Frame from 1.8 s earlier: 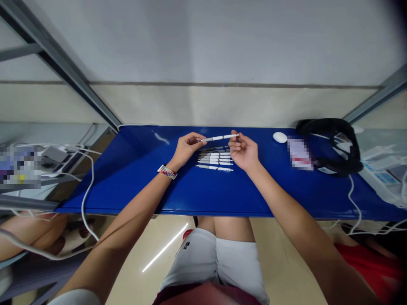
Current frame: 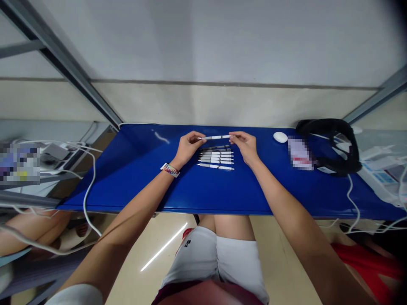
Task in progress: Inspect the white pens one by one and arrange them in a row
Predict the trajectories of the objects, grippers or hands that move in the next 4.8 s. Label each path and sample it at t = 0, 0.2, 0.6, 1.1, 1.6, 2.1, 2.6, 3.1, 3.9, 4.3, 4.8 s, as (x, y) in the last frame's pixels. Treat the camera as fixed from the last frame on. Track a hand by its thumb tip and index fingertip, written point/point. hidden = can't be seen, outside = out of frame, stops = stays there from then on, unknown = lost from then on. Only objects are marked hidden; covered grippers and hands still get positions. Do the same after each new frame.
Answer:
white pen with grey grip: (216, 137) (216, 142) (217, 144) stops
white pen with grey grip: (216, 167) (216, 167) (216, 167) (216, 167) (216, 167) (216, 167) (216, 167) (212, 167) (211, 158) (214, 145) (218, 144)
left hand: (207, 140)/(205, 138) (205, 141)/(206, 142) (203, 144)/(206, 145) (204, 144)/(206, 147) (211, 143)/(212, 138) (209, 140)/(211, 142) (209, 141)/(214, 141) (203, 137)/(209, 140) (202, 132)/(208, 136) (212, 141)/(213, 143) (212, 142)/(212, 142)
right hand: (230, 136)/(230, 134) (230, 141)/(226, 139) (231, 143)/(226, 145) (232, 145)/(229, 148) (226, 148)/(220, 141) (223, 148)/(217, 146) (223, 147)/(217, 145) (210, 165)/(208, 166) (210, 158)/(211, 158) (218, 146)/(215, 147) (228, 139)/(225, 144)

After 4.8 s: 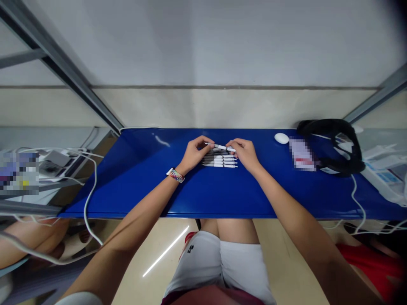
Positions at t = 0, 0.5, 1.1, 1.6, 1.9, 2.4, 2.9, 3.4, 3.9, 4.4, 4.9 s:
white pen with grey grip: (220, 147) (218, 143) (217, 142) (218, 140) (217, 139) (218, 138) (221, 137) (221, 138) (221, 139) (218, 142) (218, 142)
left hand: (215, 145)/(214, 145) (210, 144)/(211, 143) (205, 136)/(206, 148) (208, 140)/(206, 146) (206, 141)/(206, 138) (203, 139)/(204, 136) (201, 137)/(202, 138) (201, 134)/(202, 142) (203, 136)/(204, 144) (204, 137)/(201, 152) (207, 141)/(208, 137)
right hand: (230, 142)/(227, 147) (230, 140)/(231, 141) (230, 139)/(230, 139) (232, 137)/(232, 138) (235, 136)/(234, 137) (241, 137)/(239, 135) (244, 137)/(242, 135) (246, 136)/(245, 135) (242, 138)/(240, 137) (231, 144)/(230, 140) (230, 142)/(230, 141)

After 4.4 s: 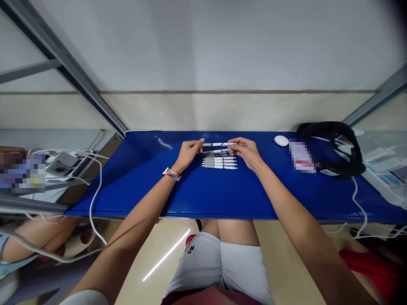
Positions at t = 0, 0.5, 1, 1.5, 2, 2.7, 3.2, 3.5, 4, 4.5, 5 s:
left hand: (204, 139)/(201, 153) (207, 143)/(208, 140) (208, 145)/(208, 137) (209, 145)/(209, 141) stops
right hand: (230, 146)/(229, 143) (230, 144)/(229, 143) (231, 143)/(230, 141) (238, 138)/(231, 137) (238, 137)/(233, 135) (240, 135)/(235, 136) (238, 136)/(235, 136) (241, 133)/(236, 136) stops

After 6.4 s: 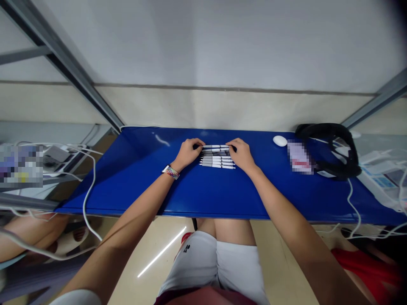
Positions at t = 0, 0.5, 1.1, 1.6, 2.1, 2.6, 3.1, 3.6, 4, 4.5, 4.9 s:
white pen with grey grip: (217, 166) (217, 166) (217, 166) (217, 166) (217, 166) (212, 169) (212, 174) (215, 153) (216, 142) stops
left hand: (201, 147)/(207, 147) (204, 145)/(207, 144) (208, 143)/(212, 143) (207, 143)/(212, 148) (205, 144)/(210, 147) (200, 141)/(204, 145) (202, 141)/(205, 145) (217, 151)/(216, 151) (208, 143)/(208, 141) (202, 136)/(202, 150) (209, 144)/(207, 139)
right hand: (230, 146)/(223, 146) (228, 147)/(223, 142) (223, 148)/(218, 146) (222, 150)/(217, 148) (222, 151)/(218, 148) (213, 169)/(212, 171) (212, 175)/(216, 175) (217, 157)/(220, 158) (229, 141)/(229, 143) (227, 143)/(225, 142) (230, 141)/(229, 140)

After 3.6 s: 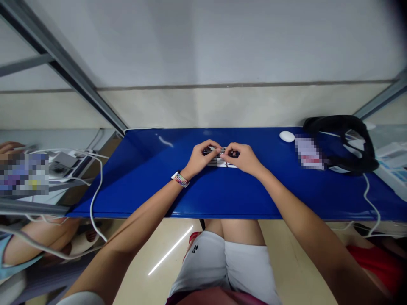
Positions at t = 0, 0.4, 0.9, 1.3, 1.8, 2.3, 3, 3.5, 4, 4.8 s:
white pen with grey grip: (220, 152) (220, 141) (220, 142) (220, 140) (221, 141) (220, 137) (223, 138) (223, 138) (226, 137) (223, 142)
left hand: (222, 150)/(222, 150) (212, 142)/(212, 140) (206, 136)/(206, 149) (213, 143)/(211, 138) (206, 135)/(205, 150) (204, 137)/(205, 136) (201, 132)/(203, 145) (201, 131)/(201, 148) (205, 136)/(204, 144) (211, 139)/(207, 151)
right hand: (222, 156)/(226, 157) (234, 139)/(234, 141) (232, 141)/(230, 140) (235, 139)/(234, 138) (235, 139)/(234, 139) (242, 135)/(241, 136) (248, 135)/(246, 135) (250, 134)/(248, 134) (251, 134)/(249, 134) (238, 138)/(237, 138)

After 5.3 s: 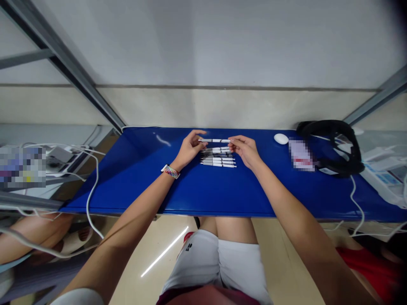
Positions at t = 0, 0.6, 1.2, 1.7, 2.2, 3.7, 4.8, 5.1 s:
left hand: (208, 143)/(207, 136) (209, 142)/(209, 136) (208, 141)/(207, 138) (210, 142)/(208, 140) (210, 141)/(208, 140) (209, 142)/(207, 140) (207, 142)/(207, 140) (206, 145)/(208, 146)
right hand: (230, 139)/(229, 140) (231, 138)/(230, 139) (237, 133)/(230, 134) (239, 130)/(233, 133) (239, 133)/(234, 132) (237, 132)/(234, 132) (228, 143)/(227, 140) (229, 144)/(223, 144)

